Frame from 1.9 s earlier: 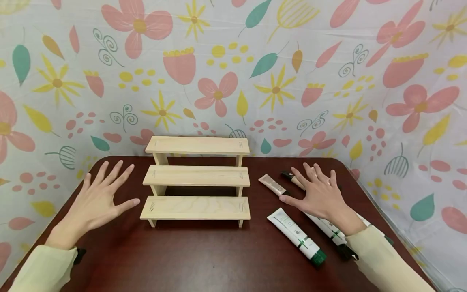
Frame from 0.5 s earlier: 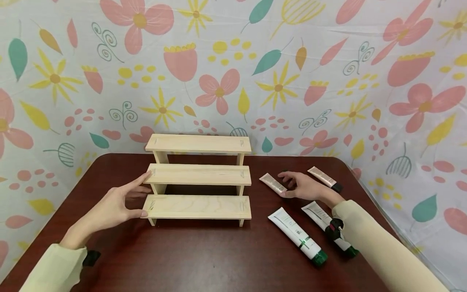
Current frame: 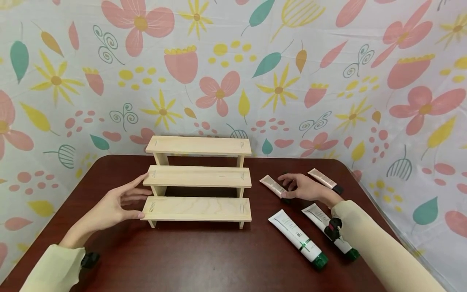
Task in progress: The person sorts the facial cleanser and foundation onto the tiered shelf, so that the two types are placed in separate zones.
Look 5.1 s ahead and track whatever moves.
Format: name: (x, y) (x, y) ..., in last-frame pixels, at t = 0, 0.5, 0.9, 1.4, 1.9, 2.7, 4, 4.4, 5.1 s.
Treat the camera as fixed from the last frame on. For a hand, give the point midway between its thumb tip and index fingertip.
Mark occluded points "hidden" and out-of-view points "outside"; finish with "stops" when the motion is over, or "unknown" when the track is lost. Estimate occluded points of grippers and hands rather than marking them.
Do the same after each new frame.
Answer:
pink foundation tube with black cap: (276, 187) (276, 188) (275, 189) (274, 191) (274, 191) (275, 191) (275, 182) (276, 173) (275, 154)
right hand: (287, 187) (287, 188) (286, 189) (284, 191) (284, 192) (284, 191) (284, 182) (285, 173) (283, 155)

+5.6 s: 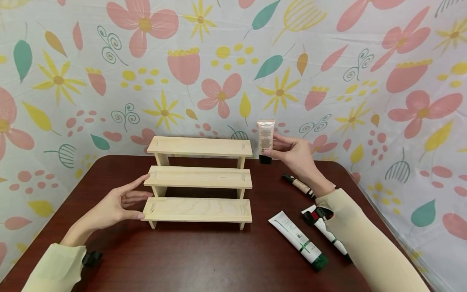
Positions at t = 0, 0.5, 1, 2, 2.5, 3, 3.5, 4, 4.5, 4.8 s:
pink foundation tube with black cap: (266, 142) (247, 138) (226, 135) (180, 125) (170, 125) stops
right hand: (274, 142) (255, 139) (234, 135) (188, 126) (177, 126) (175, 126) (175, 128) stops

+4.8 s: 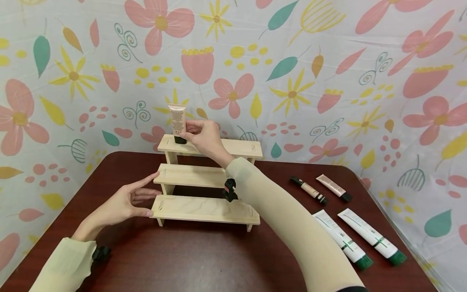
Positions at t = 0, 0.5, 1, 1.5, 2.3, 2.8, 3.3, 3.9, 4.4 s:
right hand: (189, 128) (197, 130) (232, 142) (275, 158) (315, 177) (322, 187) (320, 190) (316, 192) (316, 193)

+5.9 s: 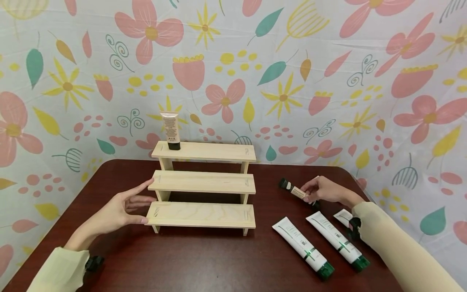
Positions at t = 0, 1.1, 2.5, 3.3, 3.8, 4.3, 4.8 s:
slim black and beige foundation tube: (298, 193) (286, 182) (253, 157) (224, 141) (208, 131) (200, 127) (199, 128)
right hand: (310, 196) (295, 187) (262, 166) (232, 148) (215, 139) (206, 135) (205, 135)

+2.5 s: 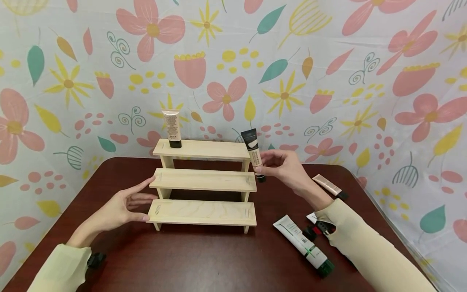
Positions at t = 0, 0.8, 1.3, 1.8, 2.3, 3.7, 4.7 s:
slim black and beige foundation tube: (255, 155) (225, 139) (209, 129) (201, 126) stops
right hand: (263, 164) (233, 146) (216, 137) (208, 133) (206, 133) (234, 147) (307, 173)

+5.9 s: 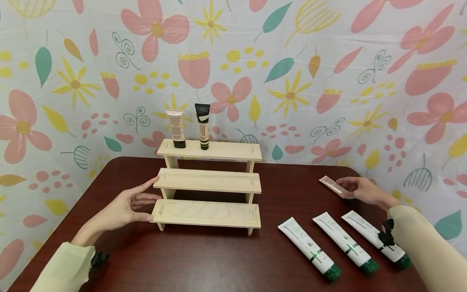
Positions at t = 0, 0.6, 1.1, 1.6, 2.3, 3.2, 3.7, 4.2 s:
pink foundation tube with black cap: (336, 188) (330, 190) (324, 193) (320, 194) (317, 195) (308, 187) (297, 182) (289, 172)
right hand: (345, 188) (339, 190) (332, 192) (328, 193) (326, 195) (317, 186) (306, 181) (297, 172)

